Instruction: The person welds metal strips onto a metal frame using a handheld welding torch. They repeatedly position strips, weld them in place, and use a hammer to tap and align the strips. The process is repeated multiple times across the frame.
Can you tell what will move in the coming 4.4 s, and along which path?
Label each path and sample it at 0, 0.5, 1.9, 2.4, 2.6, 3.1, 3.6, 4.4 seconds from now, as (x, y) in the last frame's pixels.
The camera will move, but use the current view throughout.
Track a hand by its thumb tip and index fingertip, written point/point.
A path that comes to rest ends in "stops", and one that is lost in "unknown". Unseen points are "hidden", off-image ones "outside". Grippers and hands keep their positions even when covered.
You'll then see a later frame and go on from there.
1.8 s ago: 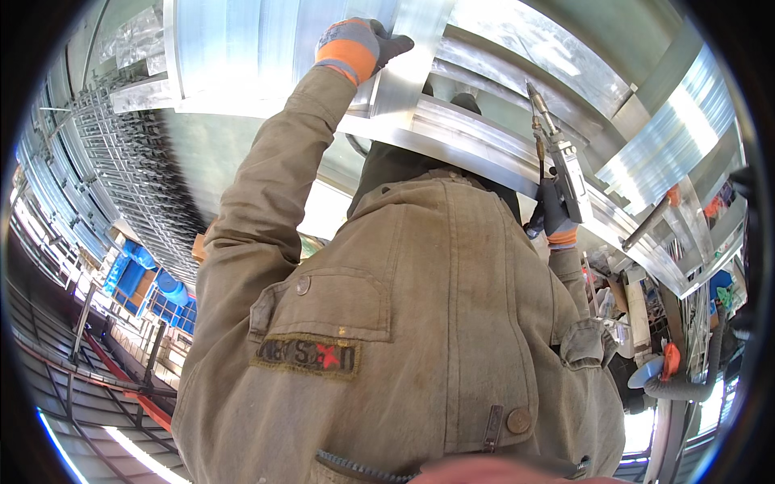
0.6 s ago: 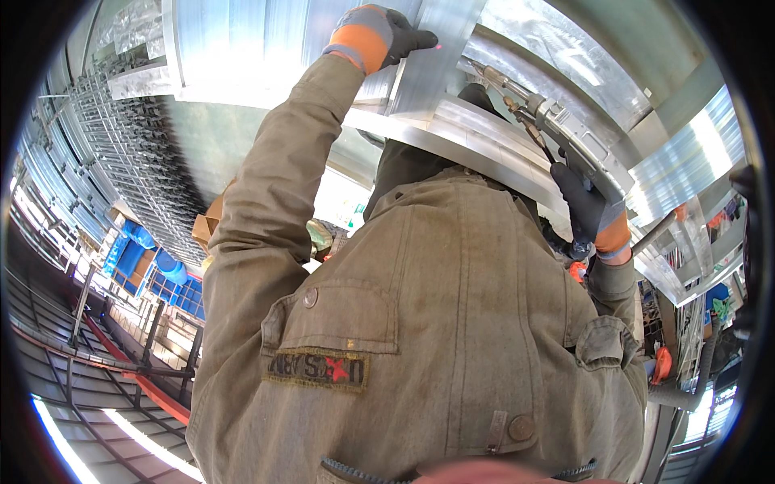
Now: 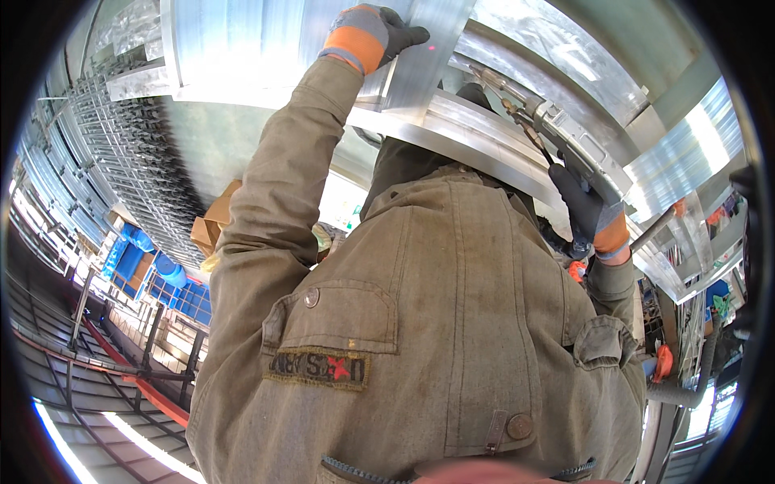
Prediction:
handheld welding torch: (573, 139) (574, 142) (493, 118) (500, 111) (495, 113) (488, 116) (486, 118) (483, 121)
long aluminum strip: (437, 27) (436, 25) (435, 20) (439, 21) (442, 20) stops
left hand: (422, 36)/(394, 36) (423, 34)/(394, 36) (423, 34)/(393, 38) (420, 35)/(393, 48) (422, 36)/(393, 48) (425, 36)/(395, 39) (426, 34)/(398, 41) (431, 23)/(433, 20)
right hand: (556, 177)/(560, 160) (560, 179)/(564, 161) (499, 153)/(484, 126) (504, 143)/(488, 116) (502, 147)/(486, 122) (498, 151)/(485, 127) stops

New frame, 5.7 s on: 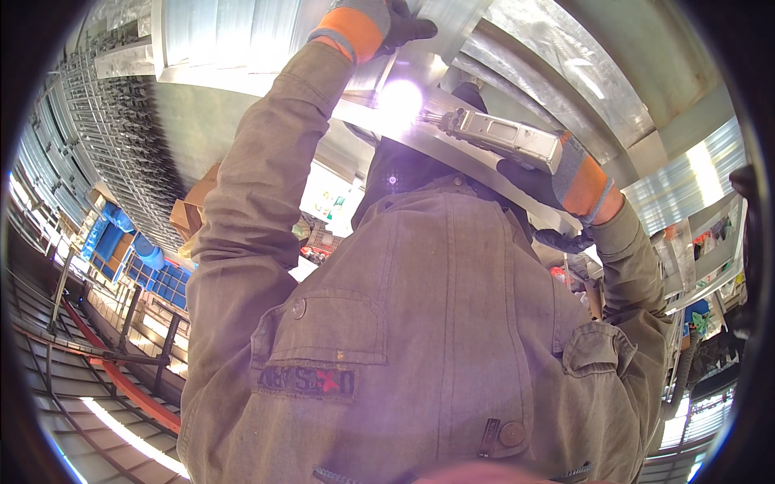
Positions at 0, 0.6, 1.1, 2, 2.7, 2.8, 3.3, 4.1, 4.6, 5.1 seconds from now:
handheld welding torch: (499, 136) (503, 137) (508, 139) (585, 208) (619, 272) (631, 291) (676, 274) (684, 221) (674, 215) (674, 215)
long aluminum strip: (458, 15) (456, 15) (456, 14) outside outside outside outside outside outside outside
left hand: (435, 30)/(414, 27) (424, 16)/(418, 19) (427, 31)/(394, 33) (424, 20)/(388, 21) outside/(379, 5) outside/(379, 4) outside/(359, 6) outside outside outside
right hand: (508, 171)/(497, 143) (511, 171)/(501, 144) (516, 177)/(504, 148) (565, 230)/(577, 219) (595, 277)/(605, 274) (614, 290)/(622, 288) (667, 273)/(662, 272) (675, 233)/(679, 235) (645, 247)/(655, 254) (630, 230)/(632, 233)

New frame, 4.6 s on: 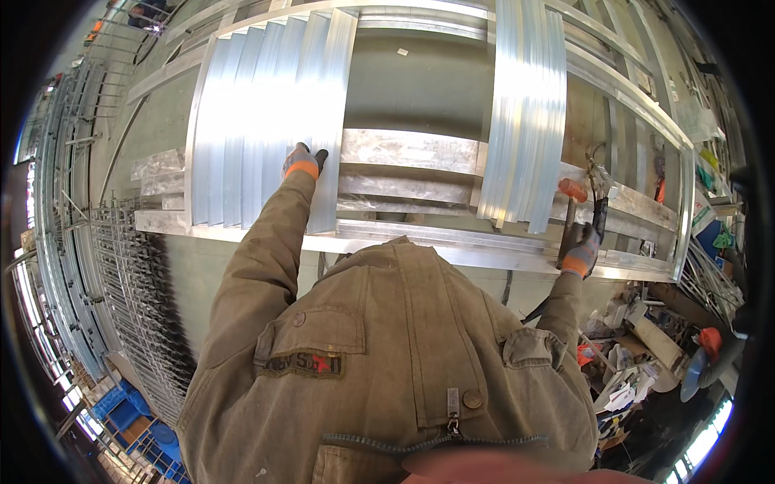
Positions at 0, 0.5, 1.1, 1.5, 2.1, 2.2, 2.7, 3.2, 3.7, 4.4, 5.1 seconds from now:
orange-headed hammer: (570, 211) (572, 209) (541, 180) (375, 50) (365, 22) (365, 14) (369, 22) (383, 6) (392, 9) (402, 18) (545, 209)
left hand: (324, 153)/(305, 151) (328, 148)/(311, 149) (329, 142)/(318, 147) (330, 141)/(320, 149) (328, 144)/(321, 153) (327, 143)/(321, 152) (332, 150)/(321, 151) (339, 160)/(321, 149) (337, 160)/(317, 148) (338, 160)/(316, 150) (354, 153)/(369, 144)
right hand: (575, 227)/(591, 224) (564, 235)/(571, 236) (578, 225)/(574, 229) (431, 50)/(438, 38) (395, 5)/outside (394, 3)/outside (397, 19)/(417, 18) (398, 19)/(405, 28) (401, 21)/(402, 34) (408, 43)/(409, 56) (524, 238)/(528, 239)

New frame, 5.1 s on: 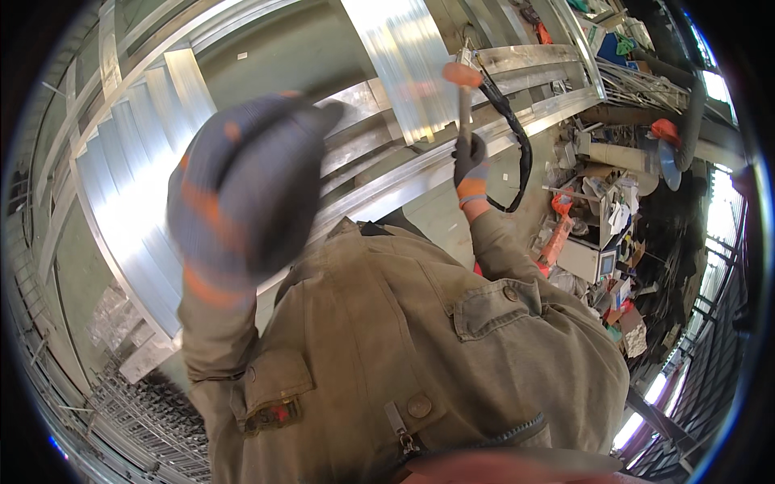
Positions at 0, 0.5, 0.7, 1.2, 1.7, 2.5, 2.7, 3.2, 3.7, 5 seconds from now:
orange-headed hammer: (464, 102) (526, 82) (517, 81) stops
long aluminum strip: hidden hidden hidden hidden (358, 56) (336, 61) (329, 50) (291, 69) (253, 127) (251, 136)
left hand: (285, 147)/(298, 125) (558, 219)/(581, 213) (589, 202)/(607, 195) (390, 133)/(365, 134) (396, 138)/(377, 143) (349, 148)/(344, 145) (351, 140)/(331, 134) (312, 144)/(298, 147) (295, 208)/(288, 203) (299, 214)/(285, 214)
right hand: (461, 137)/(463, 136) (527, 100)/(531, 103) (525, 99)/(529, 99) (526, 96)/(535, 93) (468, 106)/(469, 93) (376, 152)/(374, 152) (368, 158)/(376, 150) (345, 154)/(349, 142) (310, 208)/(309, 201) (311, 217)/(315, 209)

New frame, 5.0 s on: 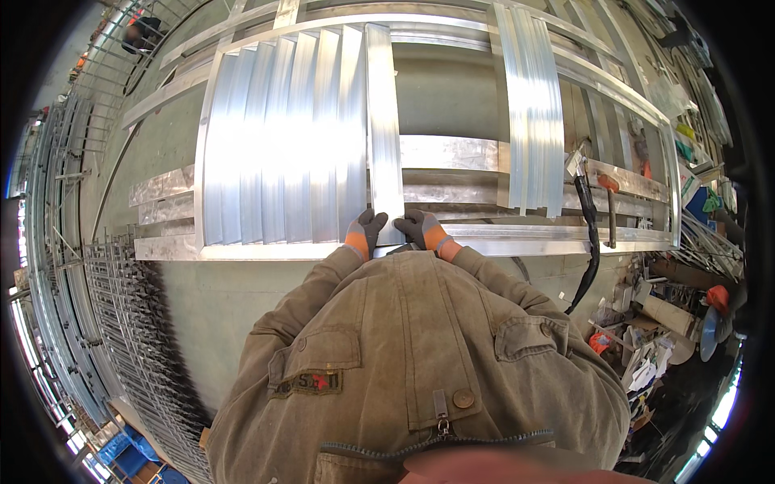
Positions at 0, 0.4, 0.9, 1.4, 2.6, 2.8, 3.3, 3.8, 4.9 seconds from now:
long aluminum strip: (384, 131) (385, 130) (384, 131) (384, 131) (383, 131) (384, 129) (386, 152) (386, 161) (384, 167)

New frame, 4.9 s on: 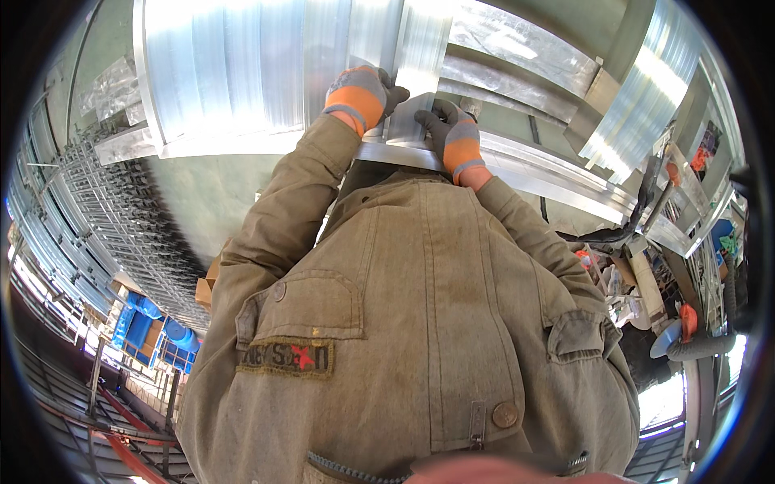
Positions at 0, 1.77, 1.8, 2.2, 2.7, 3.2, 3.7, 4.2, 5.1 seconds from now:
orange-headed hammer: (665, 191) (665, 181) (665, 180) hidden hidden hidden (524, 59) (693, 173) (673, 198)
long aluminum strip: (425, 30) outside outside outside outside outside outside outside outside
left hand: (402, 95)/(385, 93) (387, 92)/(363, 85) (388, 92)/(364, 87) (390, 90)/(370, 89) (398, 93)/(380, 90) (397, 92)/(379, 90) (389, 91)/(369, 83) (375, 80)/(357, 83) (377, 79)/(352, 74)
right hand: (419, 114)/(426, 110) (647, 191)/(654, 197) (650, 190)/(654, 196) (711, 128)/(718, 128) unknown

